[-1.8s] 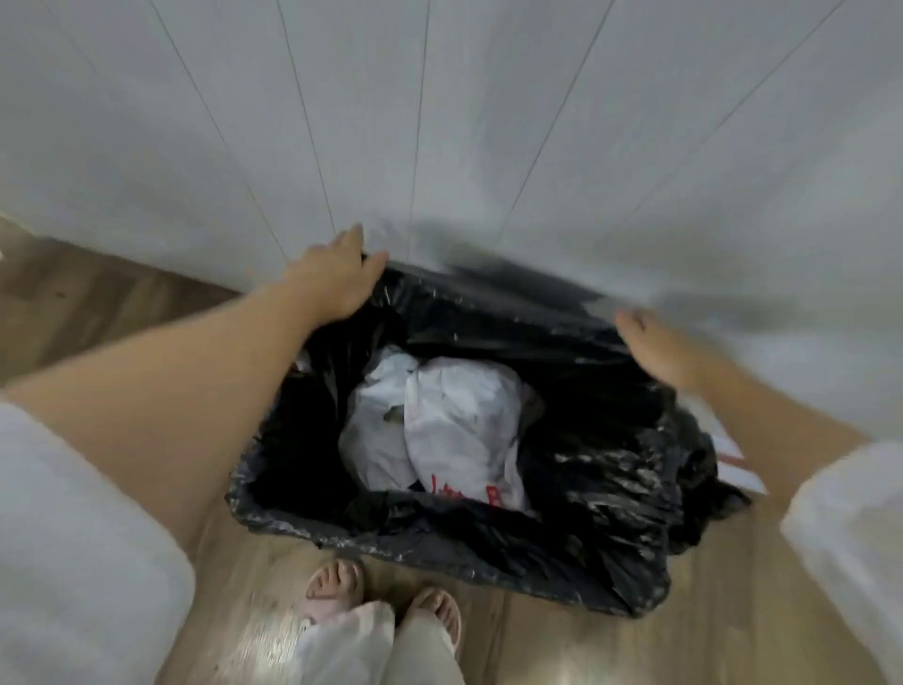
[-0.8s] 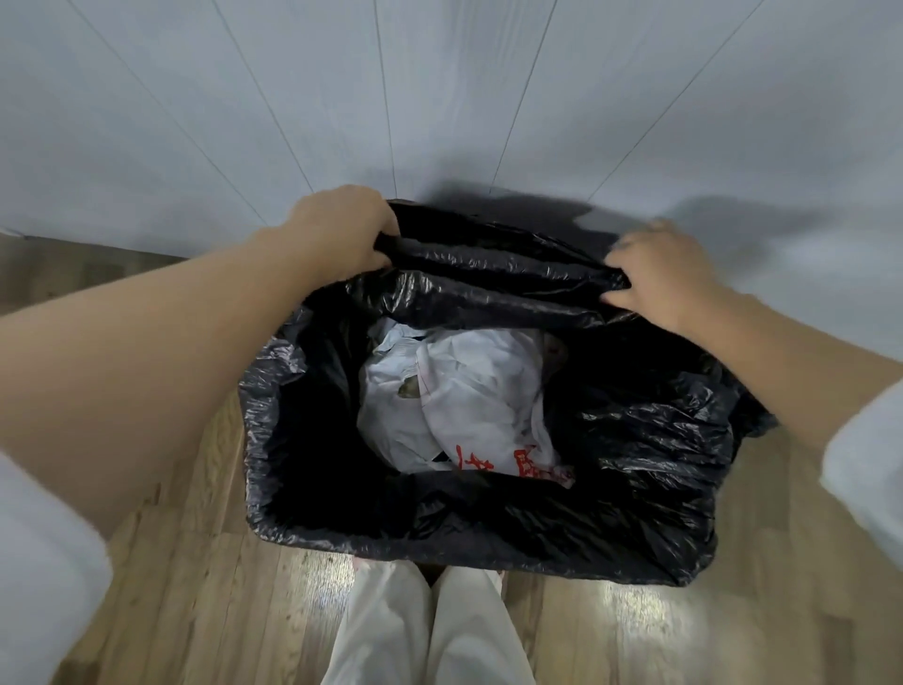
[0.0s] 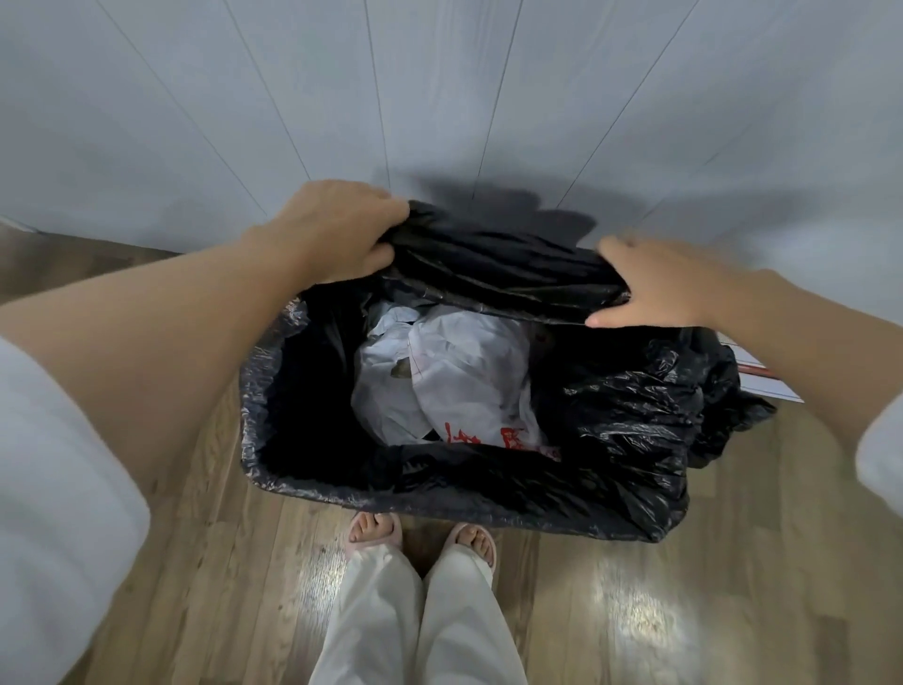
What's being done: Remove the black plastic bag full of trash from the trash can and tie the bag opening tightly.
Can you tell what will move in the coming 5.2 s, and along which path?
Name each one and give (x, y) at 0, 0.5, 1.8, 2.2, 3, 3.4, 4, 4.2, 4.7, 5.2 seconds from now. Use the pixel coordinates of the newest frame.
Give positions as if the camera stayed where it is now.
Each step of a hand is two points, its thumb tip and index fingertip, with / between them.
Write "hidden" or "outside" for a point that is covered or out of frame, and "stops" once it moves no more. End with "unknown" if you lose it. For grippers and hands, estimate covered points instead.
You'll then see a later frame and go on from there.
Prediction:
black plastic bag filled with trash: (477, 379) (473, 419) (488, 560) (499, 543) (492, 392) (503, 426) (490, 420) (484, 420) (436, 432) (435, 446)
left hand: (386, 242)/(382, 220) (342, 371)/(318, 290) (478, 511)/(494, 552) (449, 632)/(440, 533) (473, 429)/(486, 442) (409, 525)/(407, 532) (460, 518)/(506, 556) (468, 523)/(481, 601) (405, 534)/(436, 583) (357, 633)/(434, 632)
right hand: (581, 324)/(600, 276) (624, 411)/(657, 298) (485, 556)/(476, 624) (496, 588)/(484, 594) (449, 497)/(473, 537) (562, 536)/(587, 535) (475, 467)/(475, 453) (444, 491)/(445, 483) (457, 456)/(433, 473) (399, 513)/(388, 546)

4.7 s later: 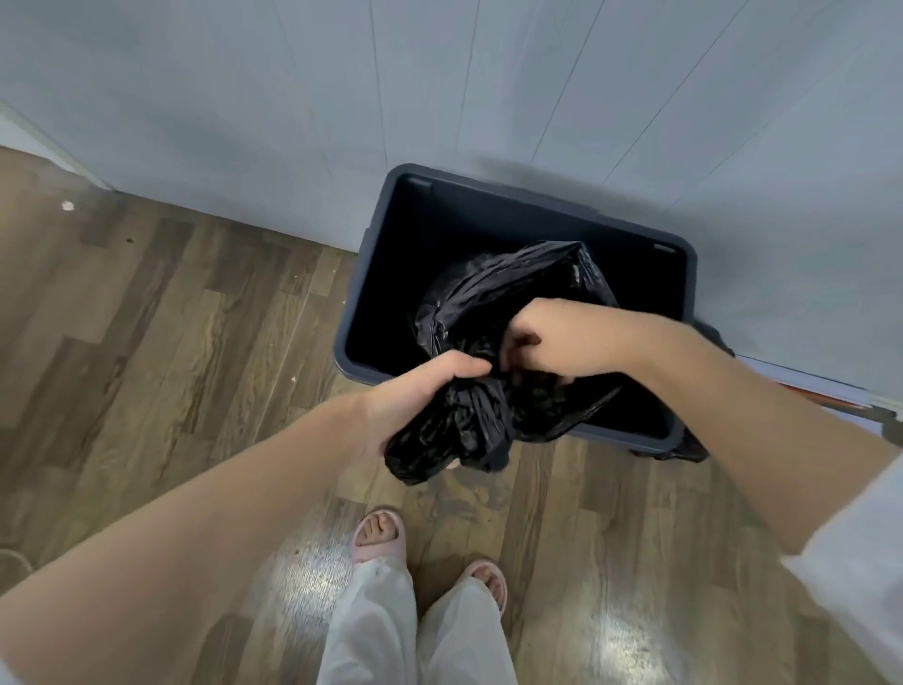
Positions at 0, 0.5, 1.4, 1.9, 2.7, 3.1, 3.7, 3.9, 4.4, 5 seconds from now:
black plastic bag filled with trash: (501, 332) (497, 339) (526, 337) (512, 318) (525, 329) (542, 315) (491, 313) (484, 316) (491, 317) (563, 243)
left hand: (490, 374)/(506, 418) (461, 422)/(510, 437) (497, 415)/(483, 410) (471, 346)/(466, 322) (461, 369)/(438, 385) (431, 340)/(392, 373) (370, 302)/(350, 325) (367, 308)/(346, 326) (359, 313)/(339, 336) (519, 249)/(515, 283)
right hand: (516, 350)/(493, 368) (467, 390)/(458, 412) (531, 353)/(519, 362) (539, 334)/(525, 356) (607, 321)/(624, 346) (675, 270)/(704, 287) (632, 328)/(674, 346) (641, 352)/(674, 358) (676, 335)/(705, 350) (498, 322)/(526, 261)

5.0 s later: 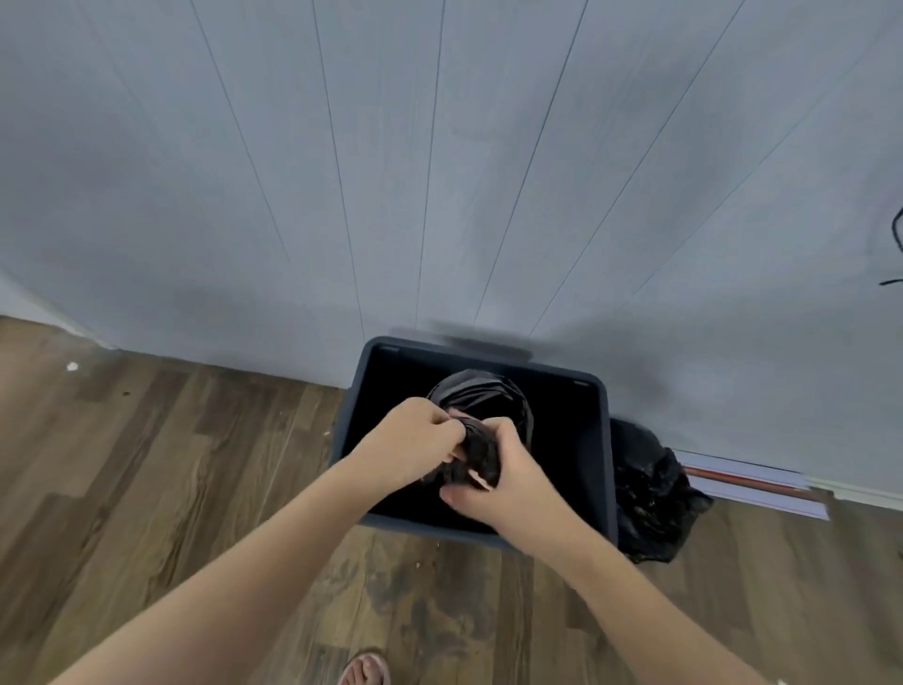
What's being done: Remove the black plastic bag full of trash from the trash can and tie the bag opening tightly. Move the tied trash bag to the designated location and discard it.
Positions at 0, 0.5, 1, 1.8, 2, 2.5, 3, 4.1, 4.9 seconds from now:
black plastic bag filled with trash: (480, 424) (492, 424) (506, 418) (640, 403) hidden hidden hidden hidden outside
left hand: (455, 425)/(452, 453) (524, 505)/(535, 383) (520, 397)/(517, 370) outside unknown
right hand: (443, 481)/(457, 439) (472, 448)/(460, 428) (506, 456)/(576, 348) (599, 184)/(758, 209) unknown

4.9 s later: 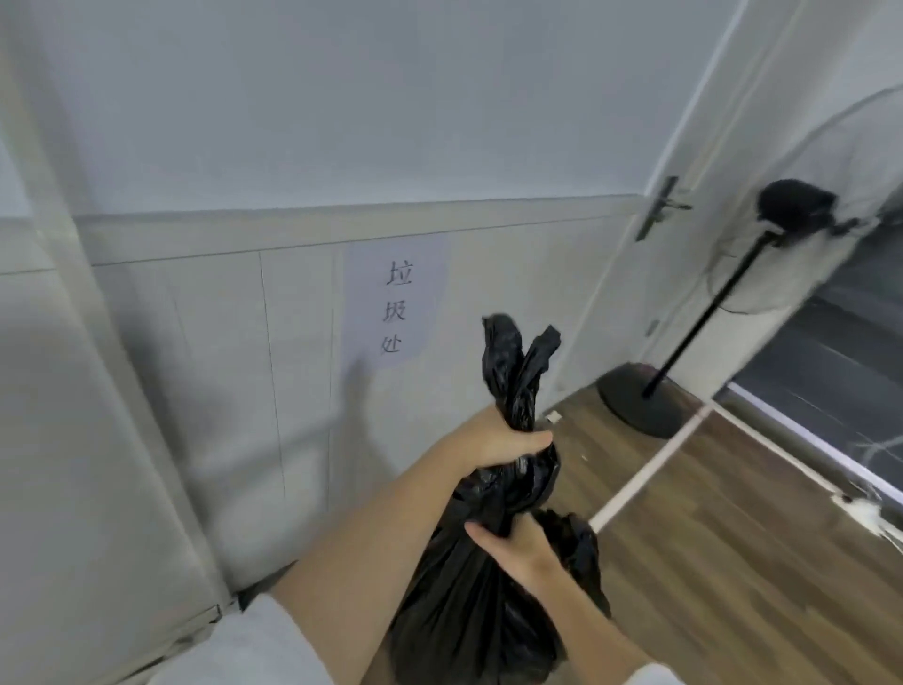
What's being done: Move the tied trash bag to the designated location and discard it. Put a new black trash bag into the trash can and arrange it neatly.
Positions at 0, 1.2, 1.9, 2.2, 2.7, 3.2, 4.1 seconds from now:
black plastic bag filled with trash: (480, 579) (413, 514) hidden hidden hidden hidden hidden
left hand: (553, 437)/(538, 450) (381, 509)/(371, 492) unknown
right hand: (462, 522)/(473, 498) (401, 505)/(402, 485) outside unknown

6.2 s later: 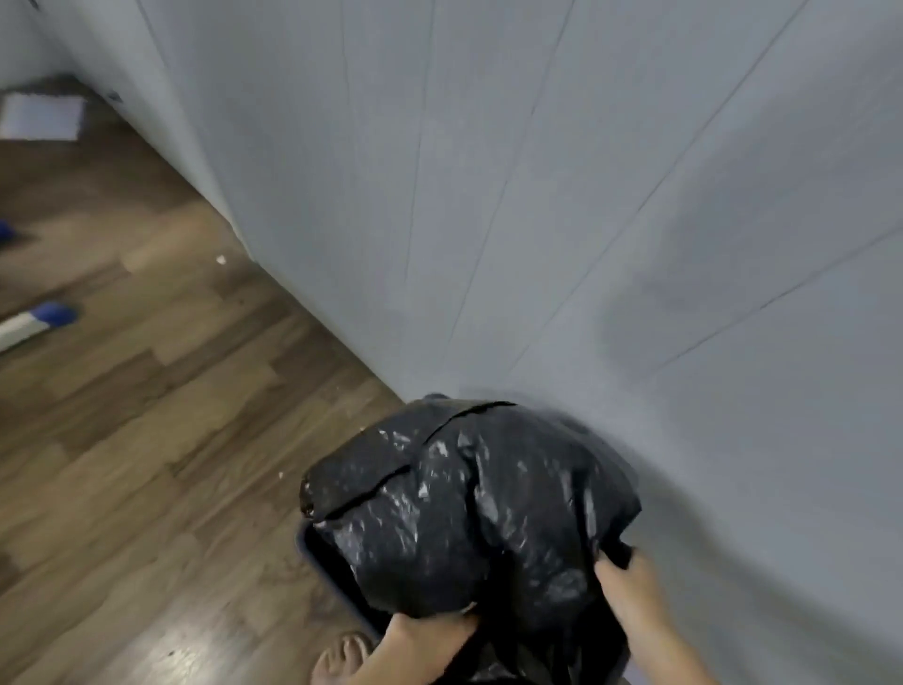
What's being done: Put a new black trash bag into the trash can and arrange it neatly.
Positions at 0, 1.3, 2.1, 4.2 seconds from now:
empty black plastic trash bag: (480, 523) (498, 597) (482, 582) (526, 530)
left hand: (428, 670)/(441, 665) (413, 502)/(411, 516) (501, 548)/(494, 438) (478, 484)/(498, 498)
right hand: (593, 545)/(589, 561) (576, 586)/(562, 593) (530, 549)/(544, 570) (692, 552)/(704, 543)

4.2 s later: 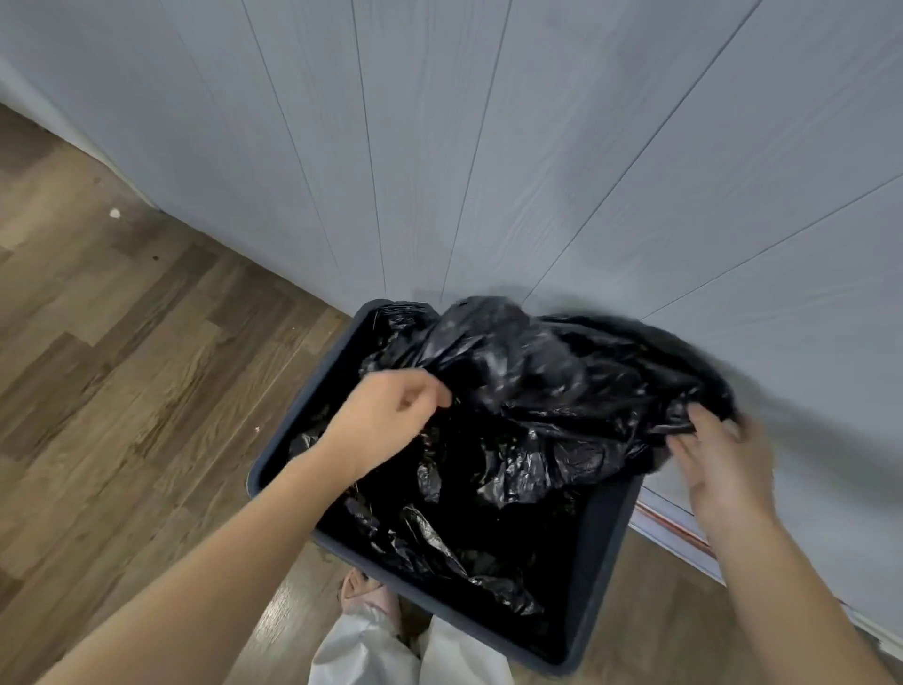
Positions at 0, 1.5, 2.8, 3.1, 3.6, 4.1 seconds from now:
empty black plastic trash bag: (501, 424) (459, 413) (443, 418) (433, 403) (445, 442) (424, 484)
left hand: (431, 387)/(457, 397) (348, 314)/(364, 296) (397, 504)/(386, 511) (413, 459)/(391, 479) (368, 548)/(390, 441) (279, 582)/(262, 569)
right hand: (682, 403)/(695, 391) (575, 440)/(562, 440) (521, 460)/(534, 443) (425, 539)/(488, 491) (563, 521)/(557, 502) outside/(483, 556)

